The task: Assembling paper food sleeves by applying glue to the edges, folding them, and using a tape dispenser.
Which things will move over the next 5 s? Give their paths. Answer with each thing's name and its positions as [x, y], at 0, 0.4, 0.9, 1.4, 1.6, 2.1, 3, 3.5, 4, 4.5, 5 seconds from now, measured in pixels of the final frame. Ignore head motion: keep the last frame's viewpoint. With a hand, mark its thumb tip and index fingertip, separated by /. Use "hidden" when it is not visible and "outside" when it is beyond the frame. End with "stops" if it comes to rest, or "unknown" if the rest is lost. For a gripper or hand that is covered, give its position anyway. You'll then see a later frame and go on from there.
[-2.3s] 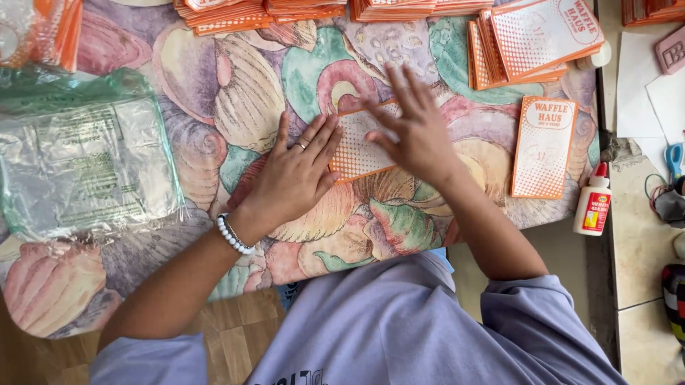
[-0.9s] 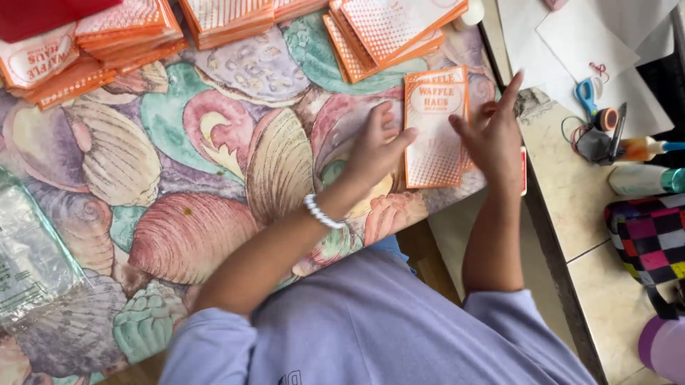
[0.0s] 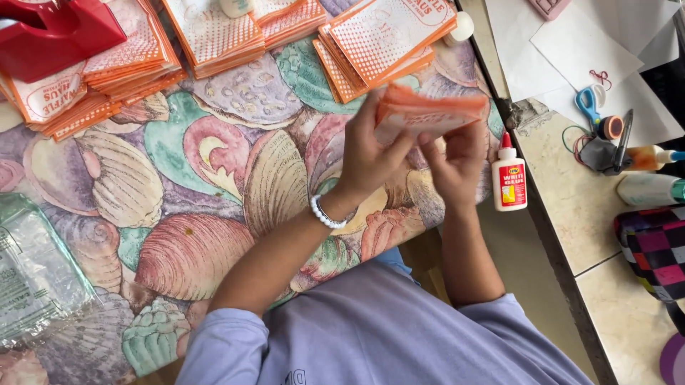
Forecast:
stack of orange Waffle Haus sleeves: [430, 112] [452, 99] [447, 108] [443, 106] [444, 104] [313, 76] [242, 106] [248, 94] [273, 97] [238, 109] [218, 111]
loose pile of orange Waffle Haus sleeves: [385, 41] [410, 37] [401, 40] [402, 61] [403, 66] [223, 107] hidden hidden hidden hidden hidden
left hand: [421, 126]/[410, 104] [396, 16]/[395, 10] [381, 39]/outside [396, 73]/[373, 15] [391, 72]/[379, 34] [247, 119]/[217, 114] [214, 159]/[167, 119] [208, 139]/[169, 124] [183, 150]/[170, 138] [193, 134]/[171, 124] [208, 135]/[184, 117]
right hand: [423, 136]/[448, 109] [443, 129]/[461, 96] [443, 131]/[450, 103] [441, 129]/[450, 102] [441, 129]/[451, 103] [310, 87]/[317, 78] [233, 103]/[226, 92] [225, 126]/[218, 111] [248, 137]/[244, 130] [238, 127]/[224, 117] [236, 137]/[220, 120]

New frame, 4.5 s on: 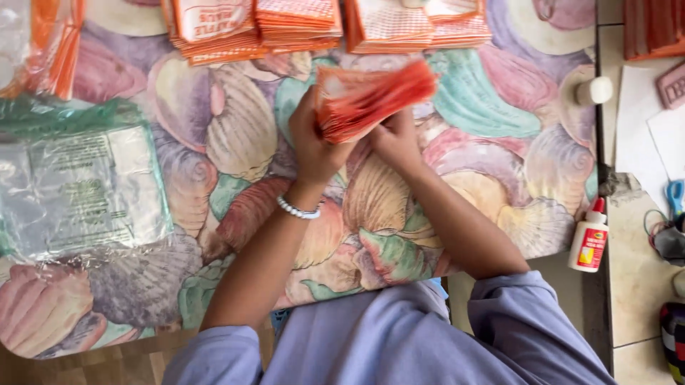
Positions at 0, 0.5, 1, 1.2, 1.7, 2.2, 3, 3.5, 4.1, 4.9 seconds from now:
stack of orange Waffle Haus sleeves: [375, 98] [343, 92] [320, 82] [337, 70] outside outside outside outside stops
red tape dispenser: outside outside outside outside outside outside outside outside outside [331, 96]
stack of small orange Waffle Haus sleeves: [212, 19] [212, 19] [212, 19] [212, 19] [212, 19] [212, 19] [212, 19] [212, 19] [212, 19] outside
left hand: [368, 114]/[351, 98] [350, 116]/[340, 91] [338, 103]/[320, 82] [367, 87]/[349, 72] outside outside outside outside [179, 10]/outside outside
right hand: [361, 115]/[354, 101] [355, 123]/[348, 102] [362, 136]/[359, 97] [392, 124]/[386, 86] [543, 15]/outside [501, 13]/outside [475, 17]/outside outside outside [336, 120]/[339, 70]

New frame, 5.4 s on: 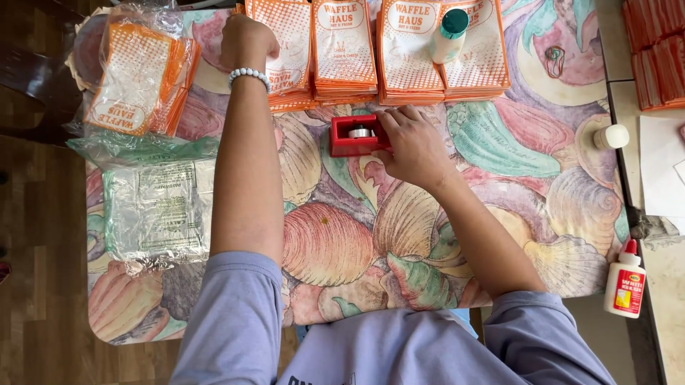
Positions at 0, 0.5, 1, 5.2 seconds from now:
stack of small orange Waffle Haus sleeves: [280, 48] [286, 48] [248, 54] [295, 69]
left hand: [273, 56]/[245, 37] [284, 52]/[260, 42] [245, 37]/[230, 20] unknown
right hand: [375, 154]/[376, 109] [380, 154]/[373, 107] [374, 155]/[374, 107] [417, 71]/[410, 37]

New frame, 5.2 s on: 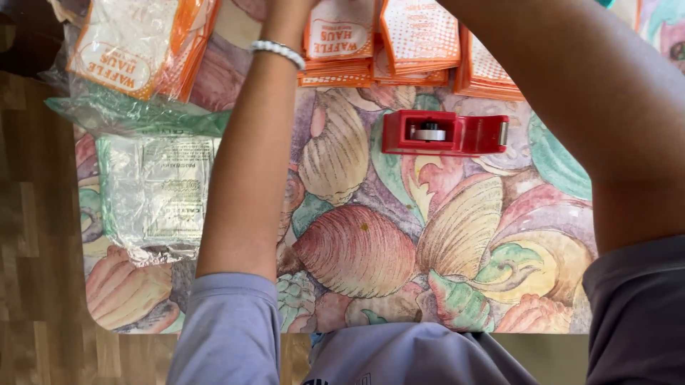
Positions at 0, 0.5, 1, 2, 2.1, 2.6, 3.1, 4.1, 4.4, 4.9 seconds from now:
stack of small orange Waffle Haus sleeves: [340, 21] [332, 47] [316, 99] [386, 192] [383, 204] [386, 235] [389, 230] [375, 236] [381, 228] [386, 224]

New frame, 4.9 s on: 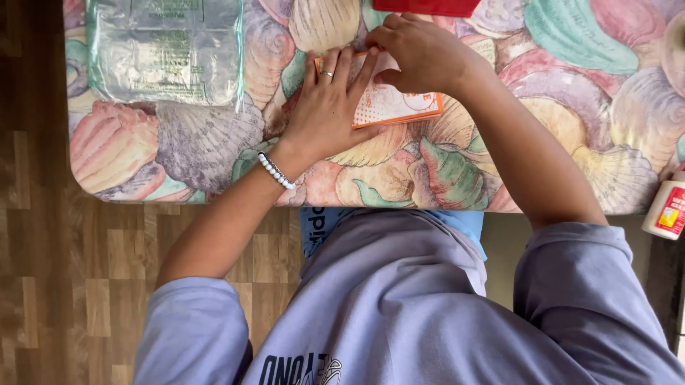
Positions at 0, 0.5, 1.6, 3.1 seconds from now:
stack of small orange Waffle Haus sleeves: [380, 89] [379, 87] [383, 52] [401, 87]
left hand: [389, 127]/[373, 50] [392, 138]/[354, 35] [379, 65]/[359, 47] [366, 134]/[385, 55]
right hand: [375, 81]/[367, 47] [369, 73]/[367, 51] [412, 61]/[405, 51] [392, 93]/[388, 48]

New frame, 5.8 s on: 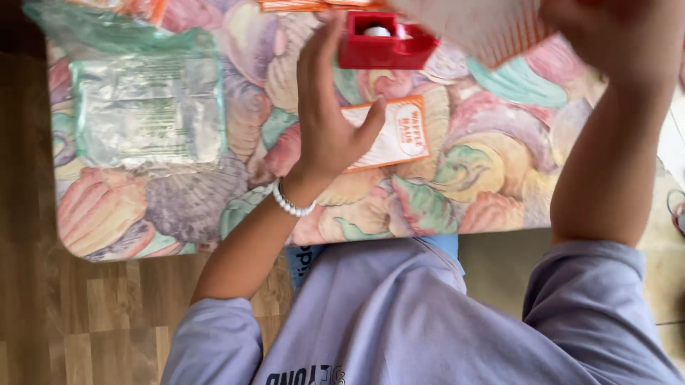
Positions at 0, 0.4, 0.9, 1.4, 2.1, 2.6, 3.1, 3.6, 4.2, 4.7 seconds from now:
stack of large orange Waffle Haus sleeves: [482, 24] [521, 136] [512, 140] [544, 172] [525, 161] [542, 145] [493, 153] [492, 153] [417, 151] [405, 166]
left hand: [380, 88]/[338, 26] [484, 128]/[492, 108] [479, 132]/[486, 124] [478, 207]/[485, 136] [510, 158]/[481, 165] [526, 173]/[507, 148] [458, 189]/[453, 186] [448, 191]/[447, 178] [396, 167]/[406, 155] [348, 169]/[336, 107]
right hand: [616, 37]/[607, 5] [551, 144]/[554, 113] [525, 151]/[541, 152] [573, 243]/[559, 232] [562, 157]/[550, 160] [574, 149]/[579, 126] [533, 161]/[520, 145] [507, 158]/[503, 149] [428, 217]/[442, 207] [436, 140]/[430, 130]

